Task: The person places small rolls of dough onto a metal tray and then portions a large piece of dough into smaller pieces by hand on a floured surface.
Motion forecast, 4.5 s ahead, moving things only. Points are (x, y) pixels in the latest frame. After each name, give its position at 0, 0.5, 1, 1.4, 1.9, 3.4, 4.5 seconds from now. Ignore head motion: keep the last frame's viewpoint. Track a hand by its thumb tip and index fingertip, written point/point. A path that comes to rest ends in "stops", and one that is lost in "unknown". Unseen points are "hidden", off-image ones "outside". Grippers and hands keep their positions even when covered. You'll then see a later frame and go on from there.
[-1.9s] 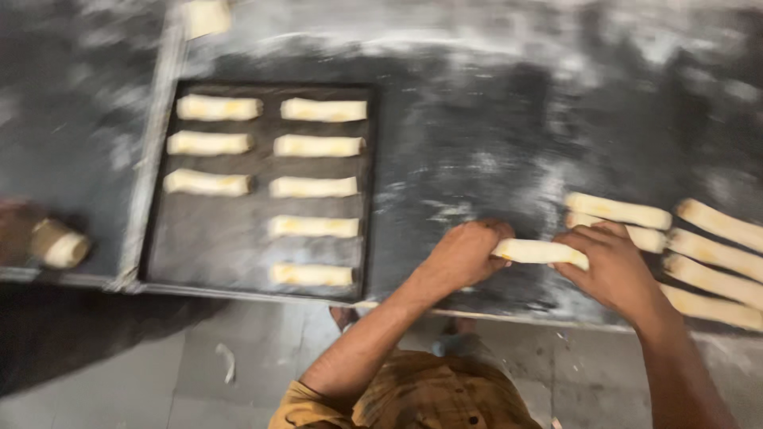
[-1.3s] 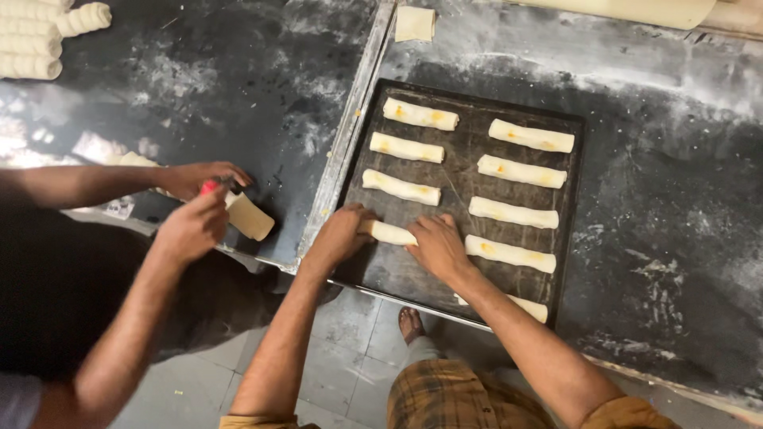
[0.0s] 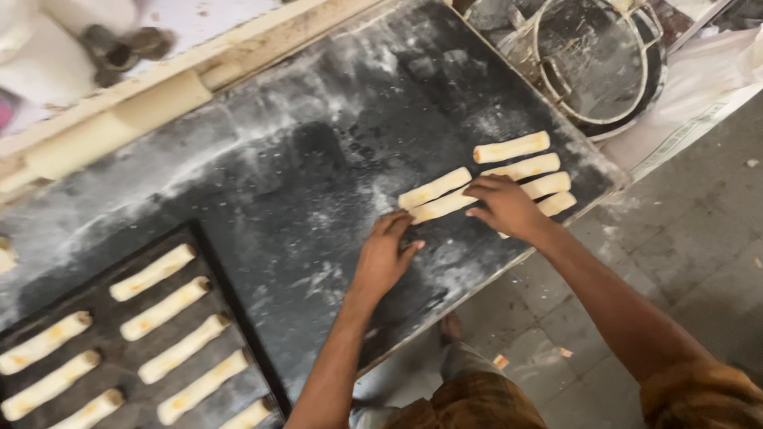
filled dough roll: (444, 206) (460, 168) (370, 282) outside outside outside outside
filled dough roll: (151, 272) (151, 272) (151, 272) (151, 272) (151, 272) (151, 272) (182, 235)
left hand: (421, 241)/(411, 214) (446, 193)/(436, 175) (379, 297)/(367, 274) outside outside (367, 244)/(357, 237) (212, 248)/(197, 230)
right hand: (466, 213)/(463, 193) (471, 186)/(459, 165) (409, 270)/(392, 252) (237, 428)/(223, 417) outside (394, 192)/(388, 179) (249, 225)/(237, 207)

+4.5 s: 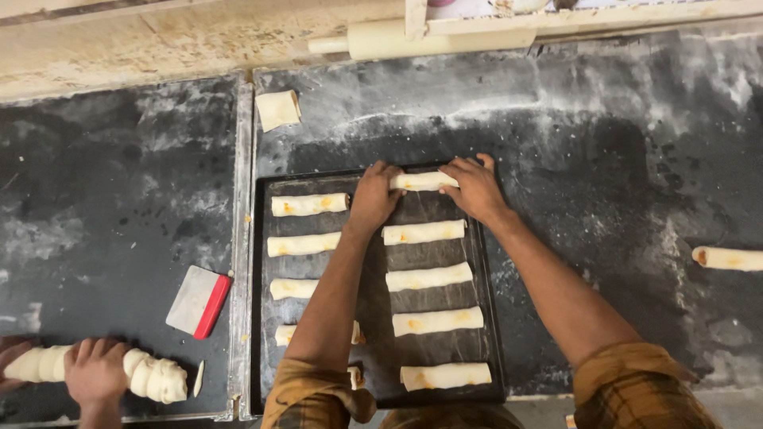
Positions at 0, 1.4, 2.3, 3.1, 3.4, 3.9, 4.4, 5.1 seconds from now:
filled dough roll: (423, 181) (418, 164) stops
filled dough roll: (428, 276) (406, 265) (428, 223) stops
filled dough roll: (438, 321) (438, 321) (438, 321) (418, 264) (438, 262) stops
filled dough roll: (445, 375) (445, 375) (445, 375) (445, 375) (445, 375) (444, 308) (445, 298) (445, 298)
filled dough roll: (733, 259) (733, 259) (733, 259) (733, 259) (733, 259) (733, 259) (733, 259) outside
left hand: (404, 196)/(402, 172) (391, 282)/(388, 253) (400, 290)/(388, 254) (394, 278)/(396, 252) (404, 325)/(393, 288) (420, 323)/(425, 299) (486, 299)/(483, 270) (683, 222)/(687, 204)
right hand: (441, 193)/(439, 171) (427, 281)/(422, 253) (445, 285)/(443, 256) (439, 275)/(438, 259) (450, 324)/(448, 291) (464, 317)/(458, 298) (513, 286)/(517, 260) (725, 222)/(724, 207)

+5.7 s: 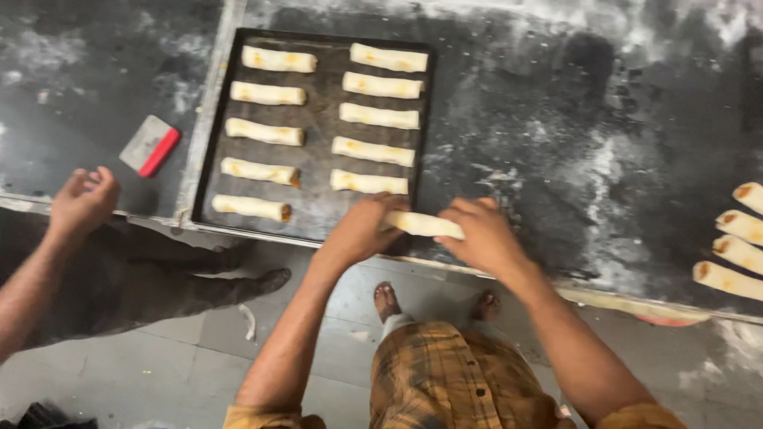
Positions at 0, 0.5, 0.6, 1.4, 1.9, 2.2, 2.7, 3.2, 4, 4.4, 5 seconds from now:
filled dough roll: (423, 224) (356, 234) (354, 234) (352, 250) stops
filled dough roll: (733, 284) (733, 284) (733, 284) (733, 284) (735, 311) (737, 298) (607, 254) (535, 249) (492, 211) (427, 178) (427, 178)
filled dough roll: (279, 60) (279, 60) (279, 60) (279, 60) (279, 60) (279, 60) (279, 60) (279, 60) (279, 60) (279, 60) (263, 55)
left hand: (399, 231)/(404, 210) (347, 245)/(349, 221) (347, 245)/(349, 220) (565, 291)/(572, 266) (694, 314)/(710, 288) (716, 295)/(717, 272) (585, 265)/(586, 234) (505, 251)/(510, 232) (478, 211)/(489, 202) (277, 80)/(271, 65) (262, 73)/(260, 48)
right hand: (440, 240)/(442, 223) (379, 251)/(383, 227) (377, 250)/(381, 226) (681, 308)/(702, 296) (732, 335)/(755, 307) (734, 308)/(749, 292) (603, 273)/(604, 245) (540, 259)/(543, 235) (523, 235)/(531, 210) (325, 109)/(335, 88) (295, 80)/(300, 60)

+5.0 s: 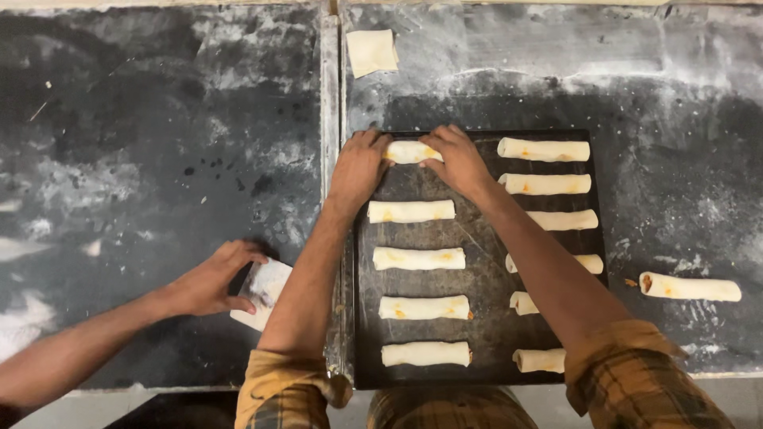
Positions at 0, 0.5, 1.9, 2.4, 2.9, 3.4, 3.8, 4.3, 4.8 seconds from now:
filled dough roll: (424, 307) (424, 307) (424, 307) (424, 307) (435, 286) (442, 283) (433, 277) stops
filled dough roll: (426, 354) (426, 354) (426, 354) (426, 354) (426, 354) (426, 354) (432, 365) (424, 332) (432, 329)
filled dough roll: (411, 151) (428, 154) stops
filled dough roll: (411, 211) (418, 196) (436, 189) stops
filled dough roll: (418, 259) (418, 259) (441, 249) (437, 233) stops
left hand: (391, 164)/(389, 137) (411, 202)/(410, 169) (410, 262)/(415, 237) (416, 273)/(406, 234) (407, 302)/(413, 274) (423, 310)/(419, 269) (411, 385)/(411, 352) (402, 341)/(407, 318) (424, 344)/(420, 310)
right hand: (420, 164)/(422, 139) (519, 207)/(517, 182) (457, 259)/(454, 240) (461, 273)/(465, 238) (451, 297)/(447, 276) (458, 306)/(459, 265) (453, 381)/(450, 341) (444, 337)/(441, 317) (508, 331)/(510, 300)

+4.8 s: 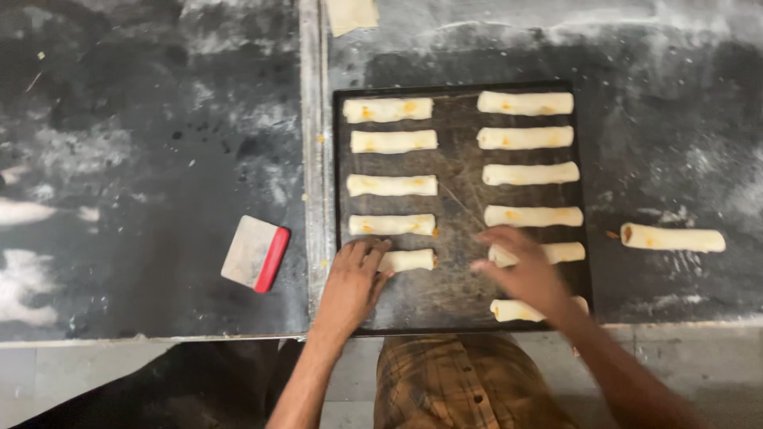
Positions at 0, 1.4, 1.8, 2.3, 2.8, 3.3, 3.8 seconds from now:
filled dough roll: (398, 260) (415, 250) stops
filled dough roll: (672, 238) (436, 289) (417, 283) (423, 293) (508, 286) stops
left hand: (391, 276)/(387, 244) (415, 297)/(420, 275) (384, 295)/(395, 275) (400, 312)/(397, 277) (575, 306)/(573, 270) outside outside
right hand: (477, 268)/(480, 239) (443, 295)/(441, 273) (434, 298)/(430, 274) (452, 310)/(452, 278) outside outside outside

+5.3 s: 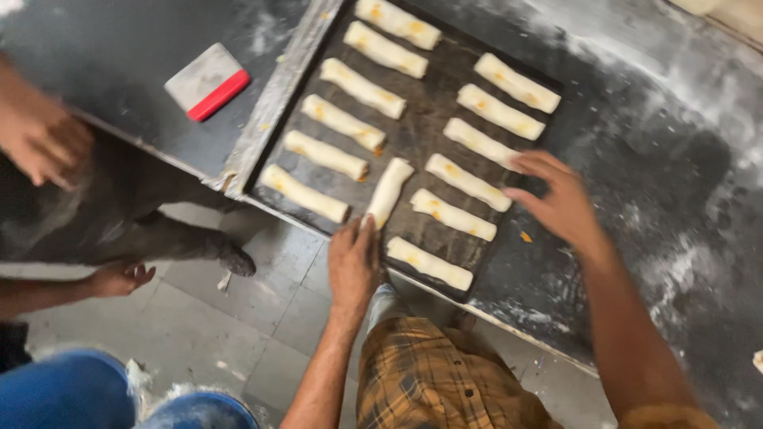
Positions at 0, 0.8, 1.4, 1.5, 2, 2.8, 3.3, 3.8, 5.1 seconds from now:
filled dough roll: (387, 194) (373, 219) stops
filled dough roll: (695, 387) (695, 387) (753, 395) (758, 392) (602, 222) (434, 128) (425, 127) stops
left hand: (377, 236)/(370, 216) (746, 410)/outside (727, 374)/(754, 369) (730, 371)/(754, 368) (586, 255)/(579, 222) (430, 171)/(414, 140) (426, 194)/(425, 165) (440, 280)/(441, 264) (536, 356)/(528, 328)
right hand: (506, 195)/(512, 161) outside (746, 408)/outside (747, 402)/outside (618, 231)/(608, 201) (455, 134)/(433, 108) (501, 81)/(480, 57) (514, 136)/(512, 115) (561, 359)/(541, 317)

